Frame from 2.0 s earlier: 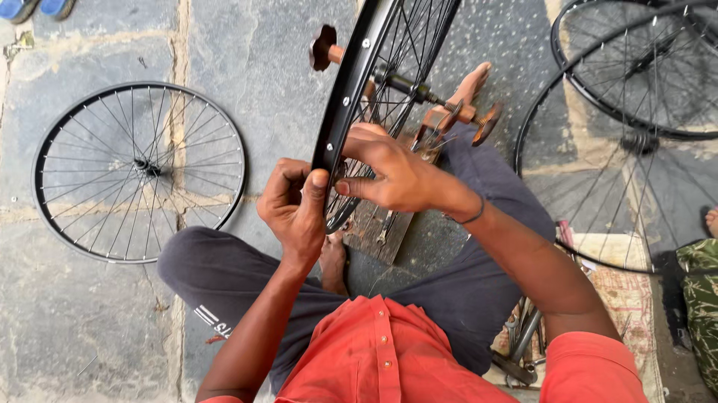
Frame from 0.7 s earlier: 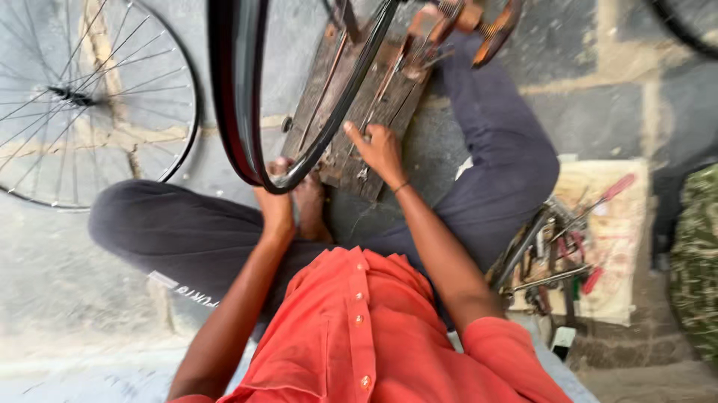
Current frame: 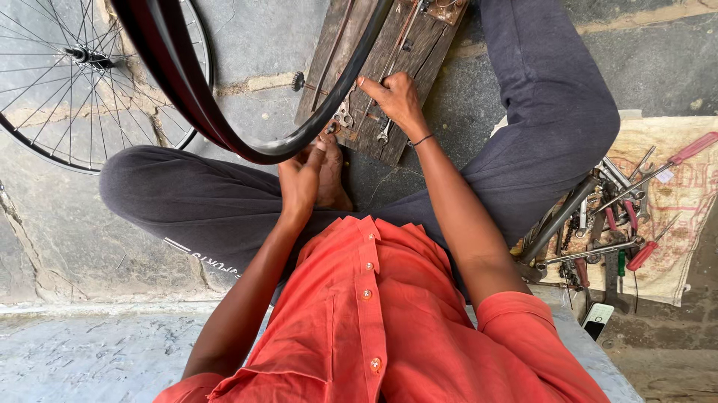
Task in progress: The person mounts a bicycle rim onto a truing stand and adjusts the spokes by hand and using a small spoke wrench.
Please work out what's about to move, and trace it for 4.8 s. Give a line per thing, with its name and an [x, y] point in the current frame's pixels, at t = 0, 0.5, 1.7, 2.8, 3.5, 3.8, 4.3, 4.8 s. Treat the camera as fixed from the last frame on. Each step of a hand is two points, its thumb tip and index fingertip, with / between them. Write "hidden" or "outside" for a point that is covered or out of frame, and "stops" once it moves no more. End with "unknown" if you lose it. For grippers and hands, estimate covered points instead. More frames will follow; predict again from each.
black spoked bicycle wheel: [252, 50] [257, 51] [286, 47] outside outside outside outside [356, 13]
left hand: [321, 143]/[322, 140] [312, 144]/[301, 128] [337, 127]/[321, 107] [290, 85]/[221, 38] [294, 42]/outside [255, 135]/[293, 116] [315, 139]/[321, 137] [341, 143]/[340, 142]
right hand: [361, 83]/[390, 101] [360, 85]/[390, 104] [366, 84]/[395, 104] [274, 82]/outside outside [443, 62]/[437, 52] [382, 92]/[413, 114] [382, 92]/[412, 115]

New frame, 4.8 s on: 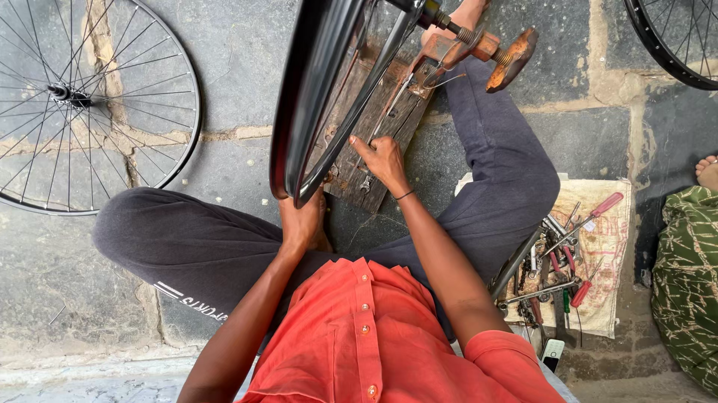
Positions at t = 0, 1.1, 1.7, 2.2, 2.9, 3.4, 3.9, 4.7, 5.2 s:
black spoked bicycle wheel: [337, 73] [346, 72] [352, 71] [347, 68] [353, 59] [349, 62] [353, 55] outside outside
left hand: [318, 181]/[317, 180] [332, 179]/[326, 180] [330, 175]/[290, 143] [328, 195]/[306, 172] [310, 186]/[258, 141] [324, 193]/[313, 182] [314, 203]/[291, 180] [352, 152]/[304, 72] [368, 162]/[333, 70]
right hand: [353, 139]/[379, 160] [354, 139]/[380, 160] [358, 136]/[384, 158] [358, 139]/[383, 157] [359, 142]/[386, 164] [357, 142]/[385, 161] [372, 168]/[378, 154] [336, 109]/[323, 62] [353, 152]/[380, 65]

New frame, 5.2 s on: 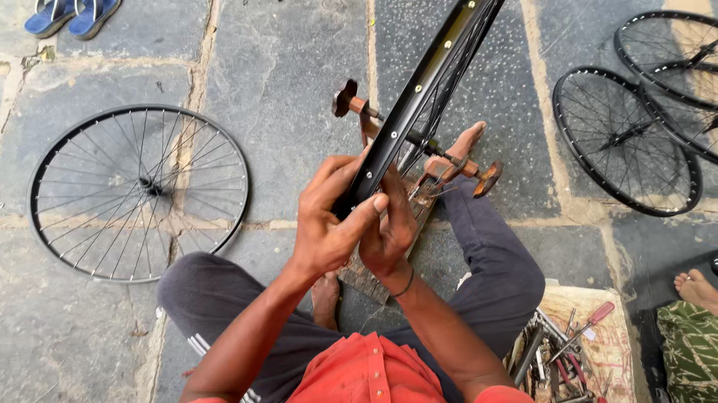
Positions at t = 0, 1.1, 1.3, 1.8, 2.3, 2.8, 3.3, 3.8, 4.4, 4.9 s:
black spoked bicycle wheel: [413, 118] [379, 184] [383, 190] [384, 188] [383, 188] [373, 186] [355, 196] [355, 191] [358, 185] [359, 168]
small round metal spoke wrench: hidden [403, 273] [401, 270] [396, 270] [374, 255] [361, 245] stops
left hand: [379, 205]/[365, 161] [329, 233]/[327, 234] [339, 232]/[328, 235] [344, 230]/[325, 242] [342, 230]/[330, 236] [335, 225]/[329, 222] [318, 274]/[313, 269] [335, 264]/[331, 264] [333, 261]/[327, 259] [358, 205]/[330, 170]
right hand: [371, 200]/[386, 163] [401, 272]/[404, 276] [399, 273]/[401, 276] [395, 272]/[397, 275] [371, 263]/[375, 256] [356, 248]/[359, 241] stops

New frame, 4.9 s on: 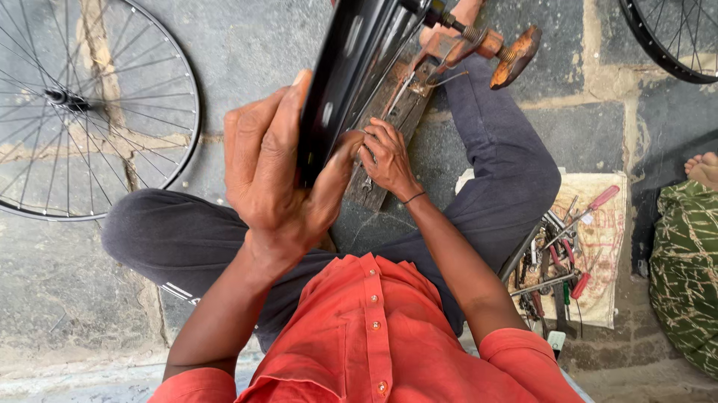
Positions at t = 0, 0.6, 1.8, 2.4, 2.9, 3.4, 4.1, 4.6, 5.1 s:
black spoked bicycle wheel: [359, 67] [350, 75] outside [392, 26] [361, 87] [363, 88] [364, 91] [365, 94] [366, 83]
small round metal spoke wrench: [361, 135] [361, 136] hidden [422, 118] hidden hidden hidden hidden hidden
left hand: [361, 132]/[305, 78] [337, 176]/[325, 172] [380, 140]/[339, 63] [266, 156]/[301, 136] [289, 173]/[304, 175] [342, 185]/[332, 176] [337, 199]/[318, 191] [336, 199]/[319, 188] [342, 184]/[333, 181]
right hand: [361, 147]/[362, 136] [360, 146]/[361, 136] [341, 115]/[374, 42] [419, 120]/[415, 125] [364, 135]/[385, 157] stops

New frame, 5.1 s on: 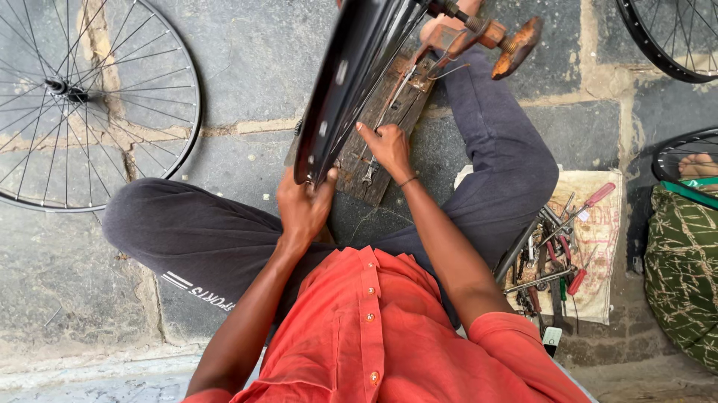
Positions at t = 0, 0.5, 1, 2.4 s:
black spoked bicycle wheel: [357, 69] [368, 49] outside [380, 31]
left hand: [333, 173]/[324, 170] [331, 180]/[299, 147] [359, 147]/[316, 97] [323, 109]/[323, 108]
right hand: [359, 127]/[382, 149] [330, 167]/[334, 145] [341, 124]/[323, 72] [441, 164]/[429, 167]

